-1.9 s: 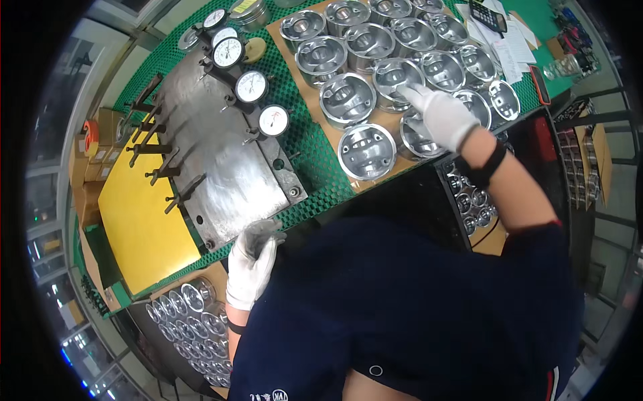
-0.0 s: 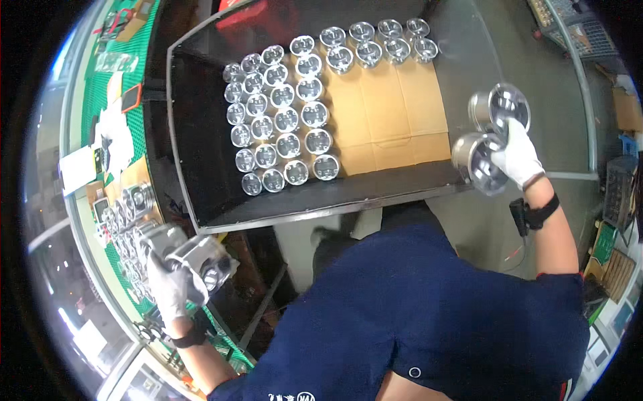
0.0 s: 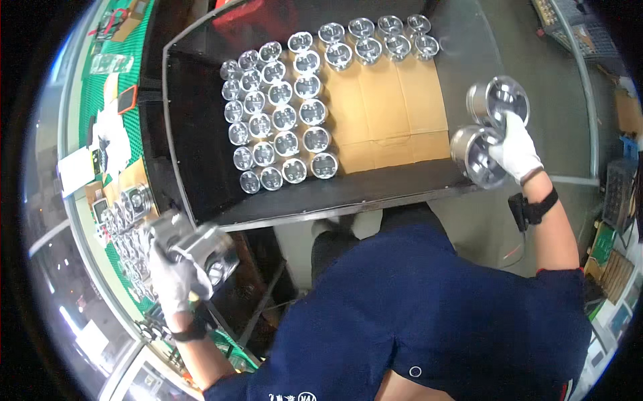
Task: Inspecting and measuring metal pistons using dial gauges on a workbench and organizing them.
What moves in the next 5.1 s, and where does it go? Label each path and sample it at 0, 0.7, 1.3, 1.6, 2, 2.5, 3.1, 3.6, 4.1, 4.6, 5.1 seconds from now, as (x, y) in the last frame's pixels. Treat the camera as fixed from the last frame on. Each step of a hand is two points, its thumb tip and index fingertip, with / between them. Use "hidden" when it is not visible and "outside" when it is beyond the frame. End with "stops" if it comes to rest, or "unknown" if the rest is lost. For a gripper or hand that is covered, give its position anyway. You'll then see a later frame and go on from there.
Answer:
pair of metal pistons: (488, 131) (402, 96) (381, 94) (378, 87) stops
pair of metal pistons: (191, 249) (349, 105) (346, 96) stops
pair of metal pistons: hidden hidden hidden hidden hidden (136, 240) (152, 247) (158, 262) (161, 261) (158, 264) (207, 184)
pair of metal pistons: (136, 193) (136, 193) (136, 193) (136, 193) (136, 193) (136, 193) (130, 206) (139, 202) (143, 206) (222, 167) (461, 123)
left hand: (179, 255)/(159, 236) (356, 111)/(352, 98) (349, 100)/(352, 86) (334, 116)/(328, 98) (238, 201)/(219, 190) (149, 241)/(135, 247) (162, 248)/(148, 236) (168, 265)/(151, 253) (168, 261)/(153, 249) (164, 263)/(148, 250) (213, 192)/(194, 168)
right hand: (492, 137)/(500, 114) (405, 98)/(404, 92) (380, 85)/(385, 90) (386, 96)/(385, 79) (426, 138)/(425, 123) (381, 131)/(379, 112) (139, 206)/(122, 198) (125, 206)/(125, 193) (144, 207)/(140, 203) (226, 181)/(223, 146) (460, 113)/(463, 115)

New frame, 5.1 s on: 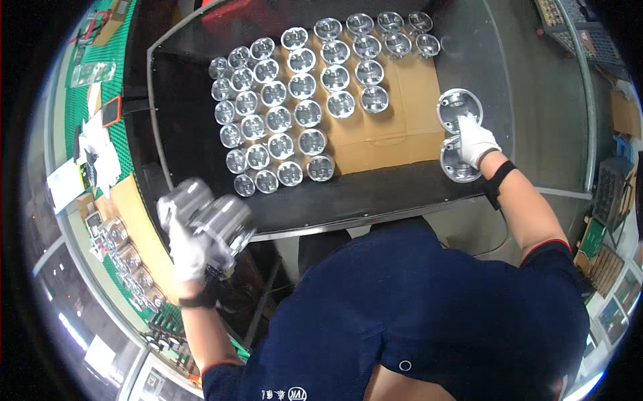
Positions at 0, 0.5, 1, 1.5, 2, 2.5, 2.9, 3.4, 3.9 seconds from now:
pair of metal pistons: (206, 223) (347, 165) (345, 158) (345, 157) (317, 157) stops
pair of metal pistons: (460, 135) (394, 148) (378, 146) (377, 139) (348, 149) stops
pair of metal pistons: (113, 233) (113, 233) (113, 233) (113, 233) (113, 233) (113, 233) (113, 233) (115, 228) (146, 225)
left hand: (210, 222)/(187, 198) (357, 169)/(348, 150) (349, 154)/(348, 143) (356, 179)/(357, 169) (258, 182)/(250, 176) (140, 263)/(131, 263) (133, 253)/(121, 251) (128, 250)/(124, 245) (130, 249)/(121, 246)
right hand: (459, 124)/(462, 123) (399, 148)/(398, 143) (383, 153)/(378, 144) (390, 154)/(383, 132) (441, 138)/(446, 118) (388, 123)/(390, 96) (109, 208)/(100, 202) (110, 232)/(110, 227) (150, 226)/(137, 216)

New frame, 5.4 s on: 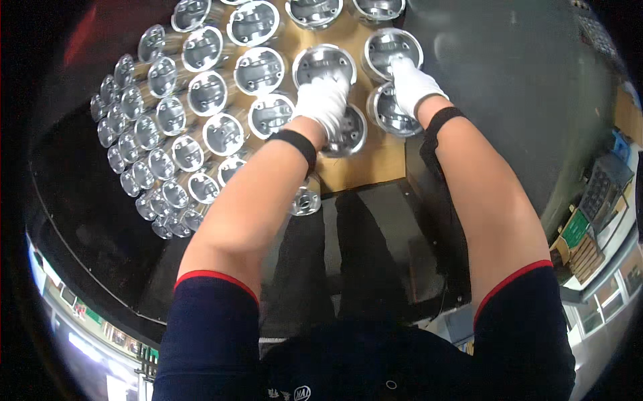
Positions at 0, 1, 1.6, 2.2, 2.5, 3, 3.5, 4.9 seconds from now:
pair of metal pistons: (332, 100) (325, 73) stops
pair of metal pistons: (394, 81) (383, 67) stops
pair of metal pistons: hidden hidden (129, 354) (128, 333) (126, 332) (124, 331) (129, 332) (339, 169)
pair of metal pistons: (111, 334) (111, 334) (111, 334) (111, 334) (109, 333) (107, 321) (138, 384) (389, 157)
left hand: (330, 110)/(337, 78) (157, 312)/(130, 299) (130, 346)/(126, 348) (125, 335)/(120, 331) (123, 334)/(118, 330) (122, 334)/(113, 329) (123, 332)/(116, 327) (346, 172)/(347, 161)
right hand: (395, 61)/(402, 68) (400, 219)/(399, 186) (290, 328)/(278, 297) (99, 340)/(93, 334) (107, 336)/(103, 332) (109, 329)/(105, 322) (159, 390)/(130, 382) (392, 144)/(396, 143)

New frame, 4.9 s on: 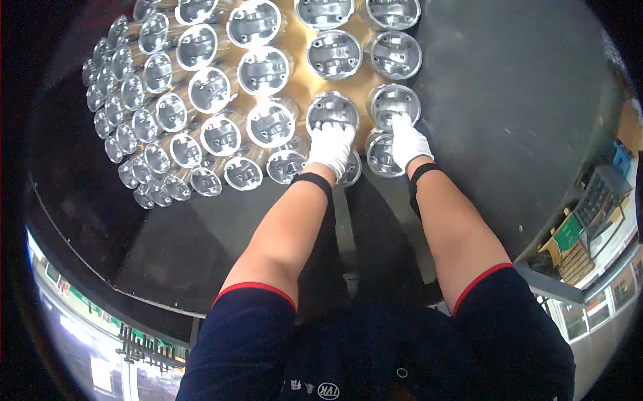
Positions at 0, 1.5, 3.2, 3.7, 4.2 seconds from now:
brown cardboard sheet: hidden (356, 394) outside outside hidden
left hand: (342, 142)/(345, 130) (326, 363)/(311, 361) outside unknown
right hand: (397, 117)/(401, 116) (349, 324)/(326, 314) (310, 350)/(288, 342) unknown

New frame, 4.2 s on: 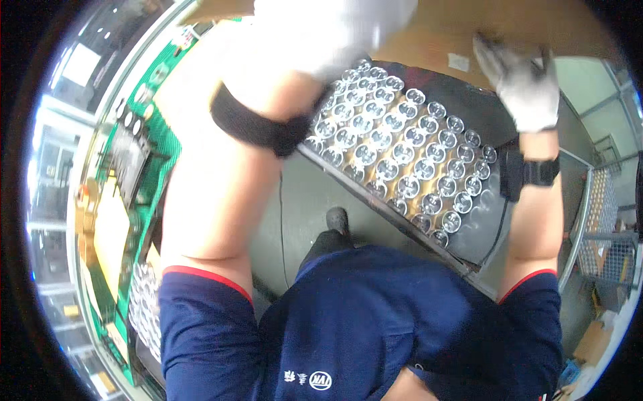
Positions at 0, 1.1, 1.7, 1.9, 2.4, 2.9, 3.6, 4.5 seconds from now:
brown cardboard sheet: (442, 28) (362, 118) (357, 117) (356, 117) (355, 124) (360, 117) stops
right hand: (545, 51)/(491, 40) (374, 192)/(380, 189) (368, 187)/(376, 187) (370, 187)/(376, 187) (378, 185)/(381, 188) (419, 200)/(423, 198) (295, 210)/(292, 205) (222, 276)/(231, 278)

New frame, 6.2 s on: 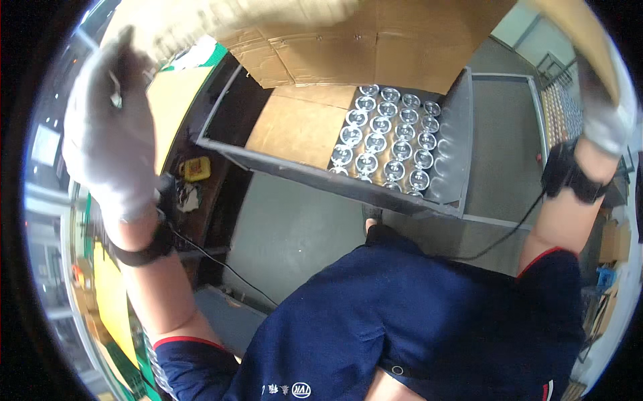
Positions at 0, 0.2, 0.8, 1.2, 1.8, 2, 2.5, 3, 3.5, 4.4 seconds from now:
creased cardboard sheet with white label: (362, 35) (384, 100) (382, 137) (382, 125) (373, 131) (377, 135) (377, 135) (377, 135) (377, 135) hidden
left hand: (136, 65)/(134, 39) (297, 118)/(311, 104) (322, 176)/(315, 182) (322, 176)/(320, 177) (325, 178)/(323, 178) (326, 177)/(322, 181) (310, 166)/(306, 164) outside (187, 285)/(187, 283) (159, 324)/(167, 332)
right hand: (602, 79)/(587, 49) (522, 134)/(520, 116) (428, 208)/(430, 212) (381, 206)/(388, 187) (391, 204)/(395, 195) (398, 204)/(401, 205) (389, 221)/(389, 214) (326, 246)/(324, 237) (240, 222)/(242, 219) (140, 231)/(140, 227)

